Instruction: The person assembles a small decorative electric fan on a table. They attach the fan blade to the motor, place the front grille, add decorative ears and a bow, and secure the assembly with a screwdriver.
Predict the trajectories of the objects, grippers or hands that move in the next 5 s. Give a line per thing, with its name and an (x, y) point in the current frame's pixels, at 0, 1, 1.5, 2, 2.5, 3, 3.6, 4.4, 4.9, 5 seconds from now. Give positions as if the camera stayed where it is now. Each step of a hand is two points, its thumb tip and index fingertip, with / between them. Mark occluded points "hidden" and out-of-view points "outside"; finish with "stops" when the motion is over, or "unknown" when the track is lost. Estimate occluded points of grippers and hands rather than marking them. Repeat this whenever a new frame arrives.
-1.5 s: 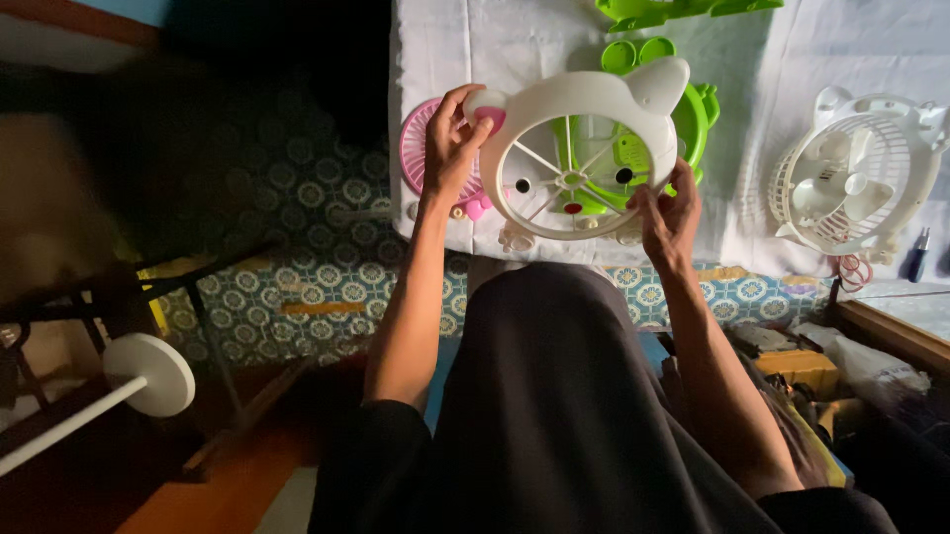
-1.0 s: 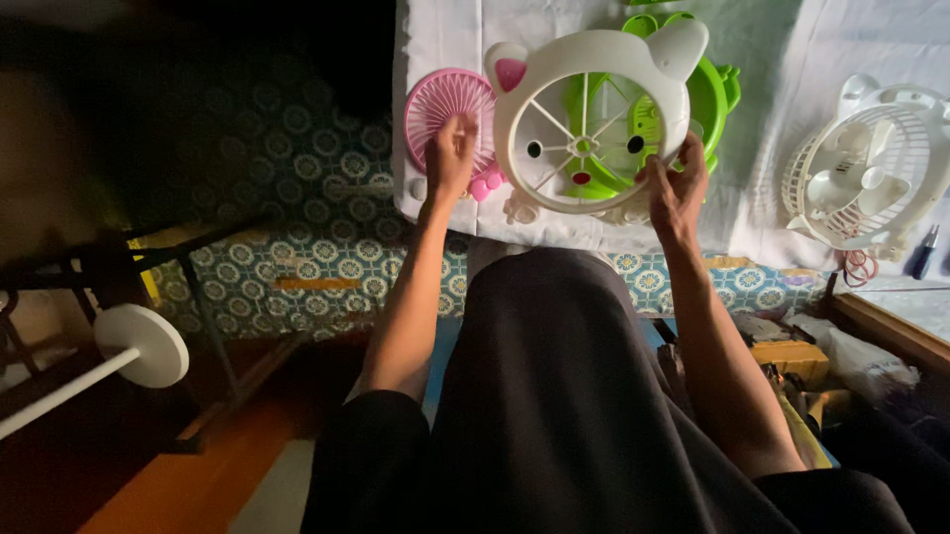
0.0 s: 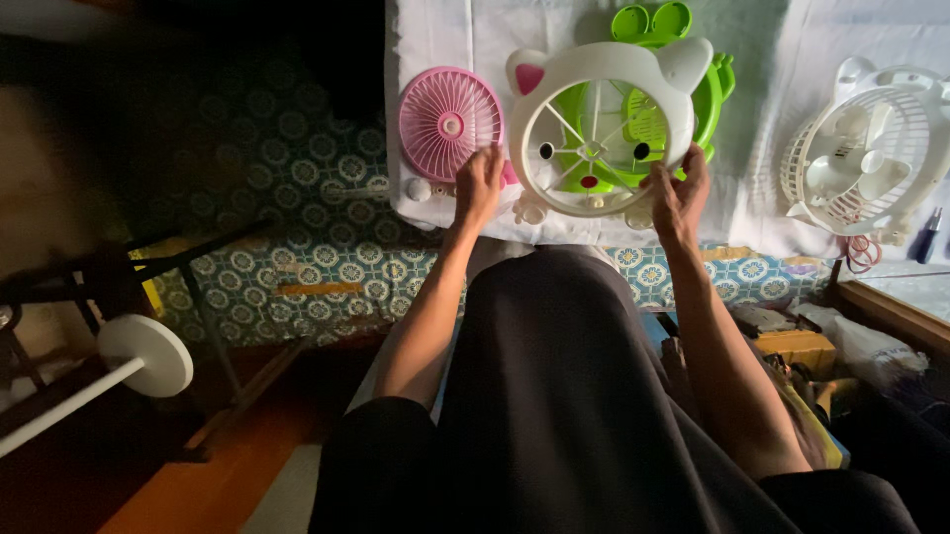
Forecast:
white cat-face fan front cover: (594, 148) (469, 136) (464, 136) (481, 139) (532, 138) (562, 141) (566, 144) (570, 151) stops
pink plastic bow: (508, 174) (508, 174) (541, 169) (575, 163) (745, 119) (929, 50) (894, 42) (825, 67) (875, 78) (894, 80)
left hand: (500, 154)/(501, 161) (409, 146)/(382, 130) (395, 154)/(372, 140) (418, 150)/(404, 127) (467, 142)/(458, 125) (500, 143)/(490, 117) (502, 145)/(488, 116) stops
right hand: (657, 166)/(672, 145) (559, 172)/(557, 167) (533, 195)/(522, 174) (573, 171)/(584, 147) (683, 136)/(690, 126) (680, 116)/(686, 102) (676, 101)/(683, 87) (677, 106)/(700, 91) (674, 117)/(711, 89) (668, 121)/(707, 93)

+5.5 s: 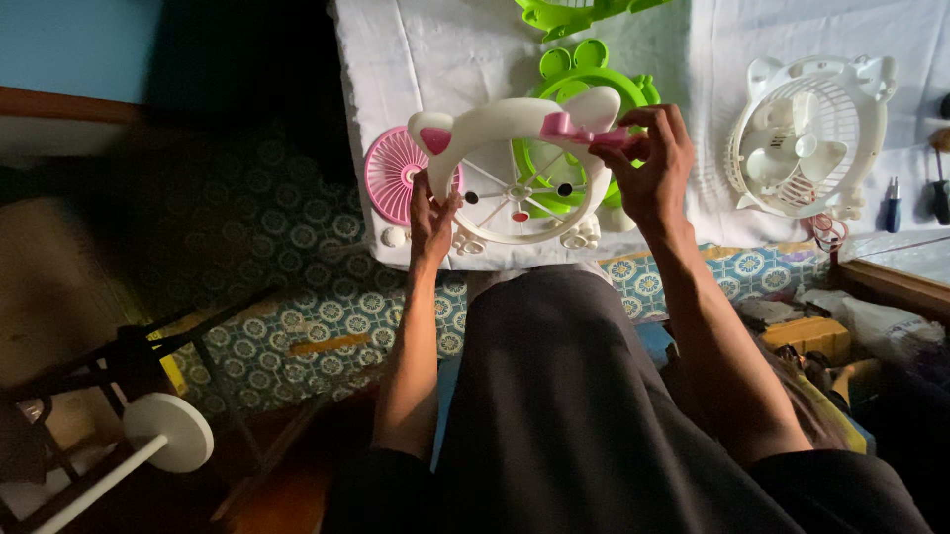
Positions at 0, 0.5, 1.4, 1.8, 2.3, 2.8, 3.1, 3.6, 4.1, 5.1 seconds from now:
white cat-face fan front cover: (518, 187) (516, 192) (549, 196) (608, 188) (714, 183) (774, 180) (797, 181) (820, 171) (815, 162) (810, 163)
pink plastic bow: (582, 133) (587, 131) (618, 130) (683, 119) (798, 108) (865, 111) (892, 115) (911, 106) (898, 93) (886, 97)
left hand: (457, 193)/(441, 169) (454, 194)/(441, 168) (490, 196)/(482, 173) (558, 185)/(550, 169) (685, 183)/(669, 159) (748, 182)/(727, 156) (771, 179)/(750, 149) (794, 170)/(771, 141) (806, 163)/(783, 137) (812, 162)/(786, 142)
right hand: (590, 147)/(621, 120) (591, 141)/(630, 106) (645, 182)/(645, 167) (694, 203)/(719, 169) (833, 194)/(851, 160) (895, 194)/(917, 167) (913, 195)/(940, 171) (940, 179)/outside (930, 164)/(949, 139) (916, 164)/(937, 139)

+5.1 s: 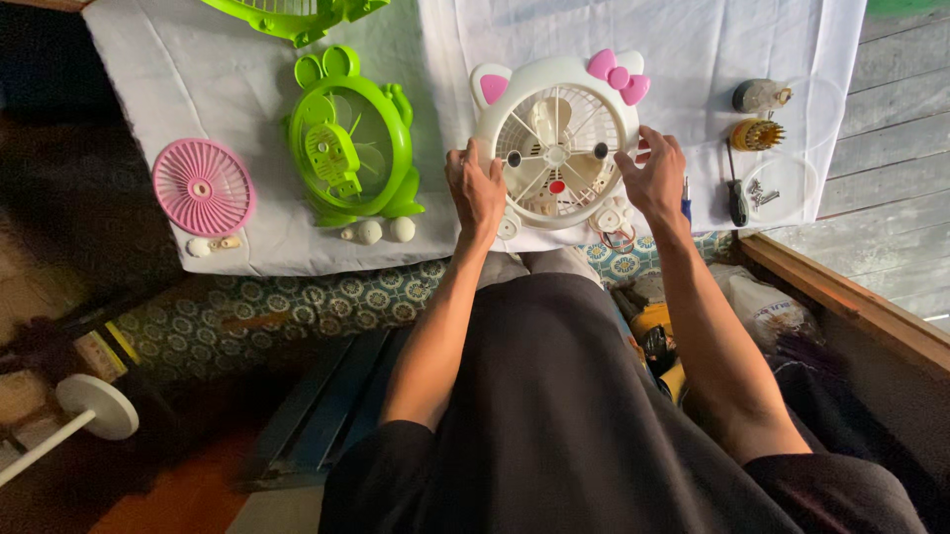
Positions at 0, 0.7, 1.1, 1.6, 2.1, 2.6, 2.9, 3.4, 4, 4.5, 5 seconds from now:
left hand: (498, 160)/(470, 138) (500, 160)/(473, 137) (500, 160)/(471, 138) (502, 161)/(473, 140) (500, 164)/(471, 144) (466, 173)/(446, 152) (421, 192)/(393, 168) (305, 229)/(275, 205) (255, 244)/(221, 225) (226, 260)/(190, 245) (200, 269)/(174, 256)
right hand: (618, 157)/(641, 128) (617, 160)/(645, 128) (615, 160)/(643, 128) (617, 160)/(632, 140) (613, 160)/(637, 136) (551, 172)/(568, 133) (468, 198)/(474, 156) (326, 230)/(316, 195) (267, 245)/(251, 214) (240, 256)/(224, 228) (205, 258)/(199, 237)

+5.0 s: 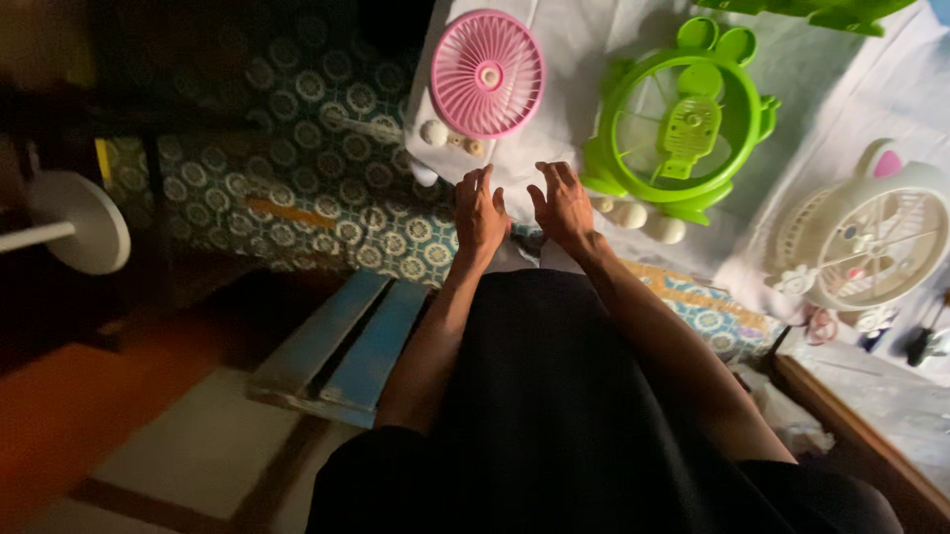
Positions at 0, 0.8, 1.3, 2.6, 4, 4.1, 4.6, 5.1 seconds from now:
small cream plastic hub piece: (472, 147) (472, 147) (472, 150) (623, 206) (758, 254) (780, 259) (859, 278) (863, 266)
left hand: (500, 191)/(489, 165) (461, 166)/(456, 145) (457, 156)/(452, 140) (627, 210)/(639, 192) (781, 263)/(794, 254) (800, 270)/(813, 260) (876, 291)/(890, 282) (890, 286)/(908, 272)
right hand: (530, 188)/(538, 164) (463, 157)/(473, 132) (466, 149)/(475, 136) (652, 222)/(668, 206) (807, 276)/(829, 271) (832, 285)/(856, 279) (910, 303)/(934, 299) (923, 294)/(944, 289)

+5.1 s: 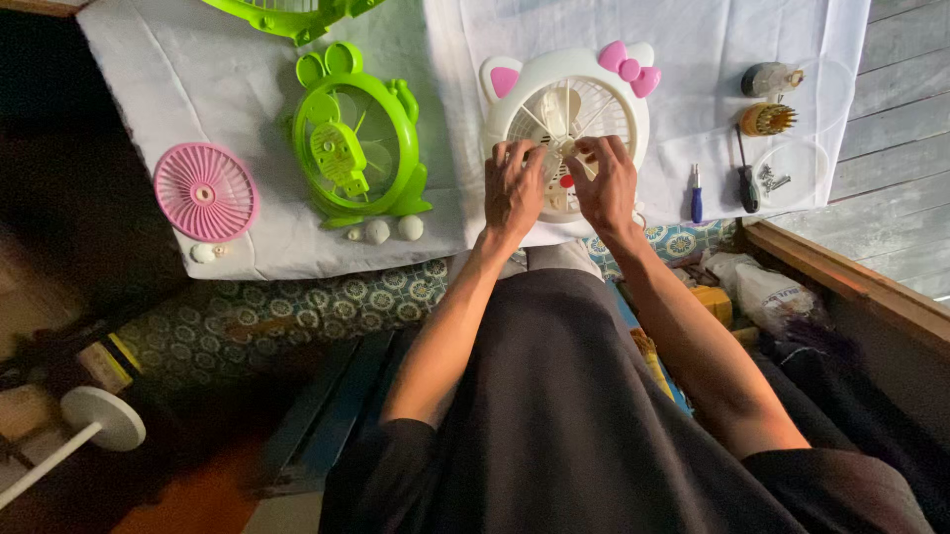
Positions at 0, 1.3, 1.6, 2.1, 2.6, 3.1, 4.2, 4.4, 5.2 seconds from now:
left hand: (544, 168)/(544, 147) (582, 176)/(592, 156) (637, 185)/(650, 161) (763, 170)/(781, 147) (800, 154)/(812, 132) (801, 146)/(809, 127) (794, 143)/(801, 124) (796, 145)/(803, 124) (724, 147)/(726, 139)
right hand: (569, 160)/(580, 144) (615, 165)/(626, 148) (674, 171)/(682, 161) (806, 162)/(812, 154) (847, 128)/(852, 123) (842, 95)/(848, 85) (851, 95)/(855, 93) (847, 115)/(852, 115) (724, 151)/(719, 157)

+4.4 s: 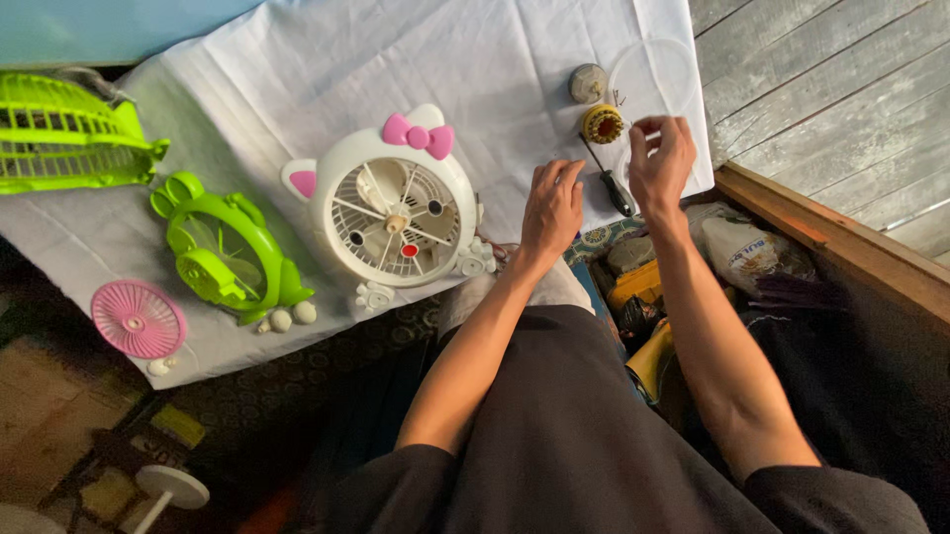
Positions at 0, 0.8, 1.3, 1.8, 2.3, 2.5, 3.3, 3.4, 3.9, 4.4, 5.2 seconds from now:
small metal screw: hidden (496, 213) (428, 236) (382, 241) (375, 244) (375, 243) (370, 246) (370, 245) (371, 249) (371, 249) hidden
blue-handled screwdriver: (556, 220) (556, 220) (556, 220) (556, 220) (556, 220) (556, 220) (556, 220) (556, 220) (557, 217) (558, 214) (441, 246)
left hand: (579, 184)/(579, 161) (481, 228)/(480, 220) (410, 258)/(405, 250) (371, 259)/(354, 242) (366, 258)/(357, 242) (366, 260)/(356, 242) (359, 263)/(351, 245) (363, 261)/(355, 245) (371, 260)/(356, 246) (374, 263)/(354, 247) (379, 264)/(357, 247)
right hand: (635, 129)/(641, 128) (496, 221)/(500, 223) (427, 246)/(435, 240) (388, 249)/(390, 242) (378, 251)/(380, 245) (374, 251)/(378, 245) (374, 253)/(369, 248) (377, 253)/(370, 247) (512, 218)/(513, 214) (547, 232)/(559, 220) (428, 264)/(429, 254)

